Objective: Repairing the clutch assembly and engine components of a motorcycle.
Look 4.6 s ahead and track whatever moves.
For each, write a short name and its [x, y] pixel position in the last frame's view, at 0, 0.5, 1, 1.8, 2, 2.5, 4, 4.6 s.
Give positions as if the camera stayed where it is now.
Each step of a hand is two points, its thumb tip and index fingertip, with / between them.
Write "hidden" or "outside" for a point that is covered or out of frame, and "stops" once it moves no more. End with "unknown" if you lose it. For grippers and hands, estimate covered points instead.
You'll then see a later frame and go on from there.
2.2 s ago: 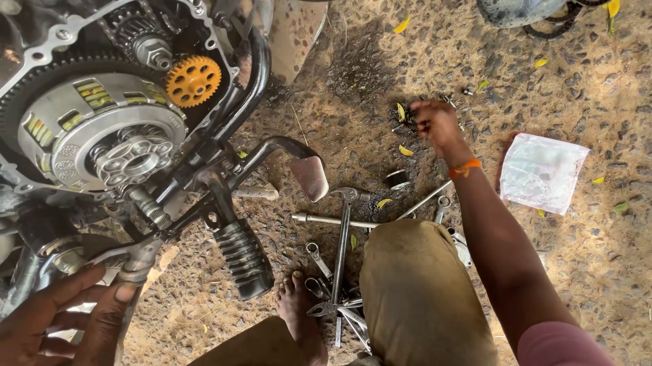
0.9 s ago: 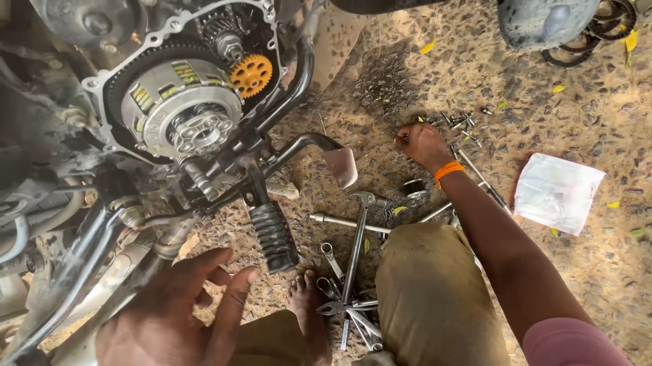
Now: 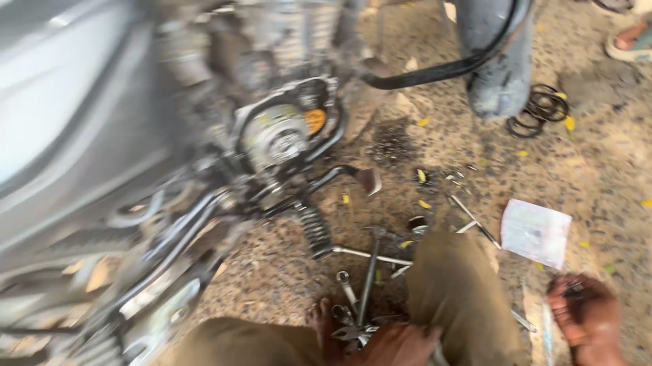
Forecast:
grey cloth rag: [436, 356] outside [384, 334] [343, 315] [364, 313] [360, 288] [360, 321] [360, 321]
handful of small bolts: [574, 292] hidden hidden hidden [343, 328] [357, 271] hidden hidden
steel clutch bolt: hidden hidden hidden hidden hidden hidden [333, 218] [287, 145]
left hand: [421, 354]/[427, 334] [339, 316]/[355, 284] [303, 328]/[342, 276] [268, 315]/[317, 285] [295, 310]/[332, 279] [338, 287]/[345, 279] [235, 184]/[251, 182] [264, 155]/[267, 137]
right hand: [581, 280]/[566, 281] [348, 354]/[348, 305] [299, 358]/[333, 293] [361, 324]/[339, 271] [381, 312]/[364, 293] [367, 260]/[347, 256] [332, 227]/[326, 202] [296, 157]/[292, 145]

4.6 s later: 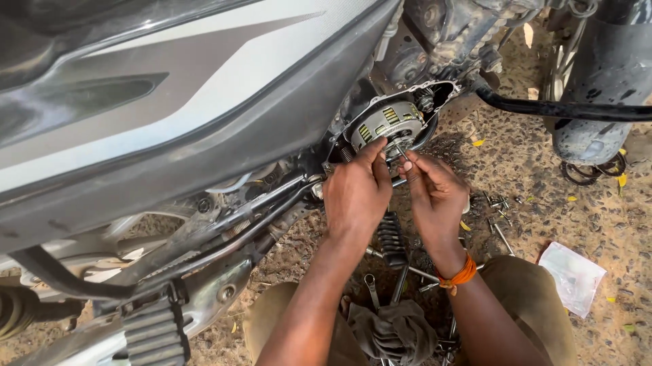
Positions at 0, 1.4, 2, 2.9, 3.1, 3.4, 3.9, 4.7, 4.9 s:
handful of small bolts: hidden hidden hidden [354, 172] [362, 172] [357, 170] [372, 172] hidden hidden
steel clutch bolt: hidden hidden hidden hidden hidden hidden [377, 172] [383, 157] [376, 160]
left hand: [379, 159]/[382, 140] [386, 171]/[382, 146] [382, 166]/[376, 150] [367, 168]/[362, 157] [356, 160]/[359, 150] [363, 160]/[359, 149] [371, 158]/[371, 157] [358, 156]/[370, 153] [359, 159]/[371, 156]
right hand: [408, 167]/[408, 154] [400, 158]/[404, 152] [400, 155]/[406, 163] [399, 144]/[403, 160] [399, 141]/[402, 155] [404, 142]/[402, 152] [383, 175]/[385, 173] [388, 169]/[389, 158] [384, 164]/[385, 154]

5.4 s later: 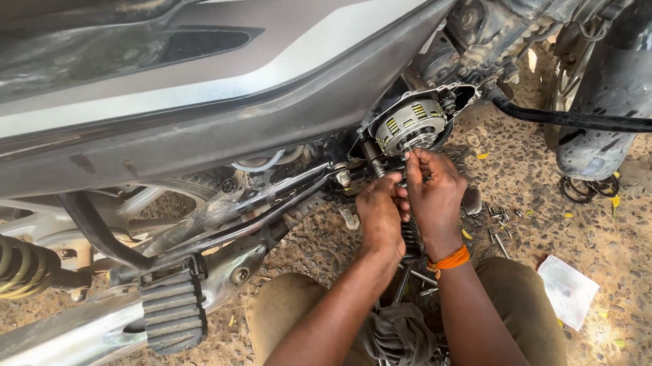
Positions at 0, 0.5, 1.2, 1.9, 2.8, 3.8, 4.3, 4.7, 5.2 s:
handful of small bolts: hidden hidden hidden hidden [377, 176] [418, 191] hidden hidden hidden
steel clutch bolt: hidden hidden hidden hidden hidden [425, 191] [441, 152] [433, 147] [431, 151]
left hand: [390, 183]/[401, 178] [401, 208]/[409, 207] [395, 193]/[397, 187] [385, 183]/[385, 176] [385, 182]/[381, 163] [419, 184]/[418, 205] [413, 171]/[418, 190] [400, 190]/[404, 203] [393, 196]/[403, 205]
right hand: [410, 156]/[416, 154] [413, 156]/[416, 161] [414, 156]/[422, 165] [415, 148]/[421, 163] [412, 153]/[418, 167] [438, 192]/[434, 181] [441, 164]/[445, 155] [433, 155]/[437, 149] [434, 150]/[432, 161]

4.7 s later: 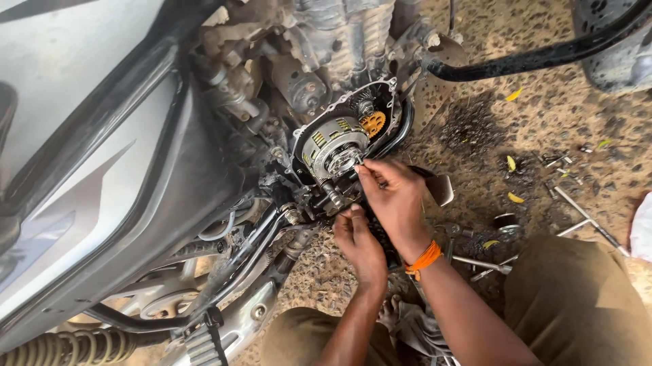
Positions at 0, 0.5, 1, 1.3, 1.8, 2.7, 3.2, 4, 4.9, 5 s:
steel clutch bolt: [359, 162] [358, 167] [357, 162] [357, 161] [351, 167] [344, 165] [344, 165] [346, 158] [350, 156] [351, 155]
left hand: [353, 208]/[363, 219] [351, 215]/[363, 222] [352, 216]/[363, 225] [351, 217]/[362, 224] [349, 214]/[360, 220] [348, 206]/[354, 211] [349, 199]/[363, 197] [345, 176]/[353, 159] stops
right hand: [361, 170]/[366, 162] [357, 167]/[366, 175] [359, 167]/[363, 179] [360, 175]/[361, 161] [353, 175]/[356, 162] [345, 167]/[352, 164] [348, 165]/[353, 172] [347, 158]/[354, 168] [353, 157]/[357, 159] [355, 157]/[359, 161]

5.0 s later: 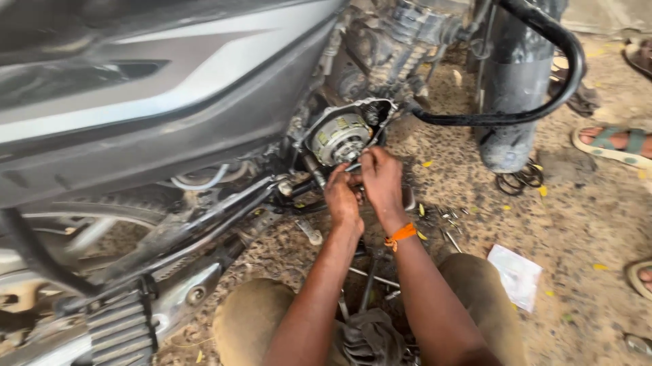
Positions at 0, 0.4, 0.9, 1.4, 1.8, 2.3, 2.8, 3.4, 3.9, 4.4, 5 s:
left hand: [347, 174]/[351, 162] [346, 175]/[350, 162] [348, 173]/[354, 160] [349, 171]/[353, 160] [350, 169]/[351, 161] [351, 170]/[359, 160] [347, 169]/[353, 159] [350, 169]/[359, 159] [350, 168]/[361, 159] [351, 169]/[365, 161] [343, 176]/[351, 165]

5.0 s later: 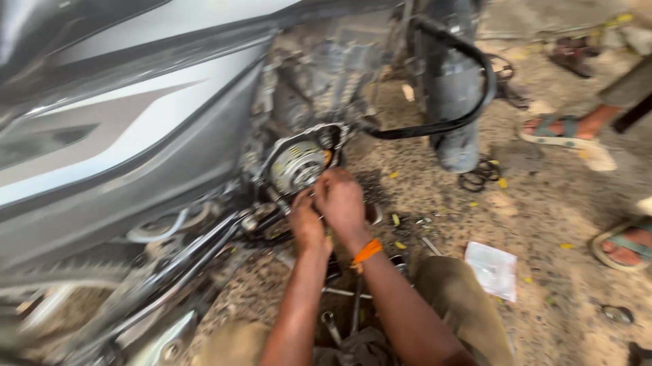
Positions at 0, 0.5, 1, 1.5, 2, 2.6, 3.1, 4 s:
steel clutch bolt: hidden hidden hidden [322, 214] [313, 188] stops
left hand: [309, 197]/[315, 185] [310, 197]/[312, 188] [300, 194]/[315, 187] [296, 194]/[311, 187] [300, 193]/[311, 189] [298, 198]/[315, 191] [294, 197]/[313, 195] [299, 194]/[314, 191]
right hand: [319, 180]/[324, 183] [321, 181]/[323, 187] [320, 217]/[314, 208] [328, 207]/[318, 200] [320, 198]/[318, 190] [312, 192]/[313, 186] [311, 193]/[320, 191] [312, 191]/[317, 195]

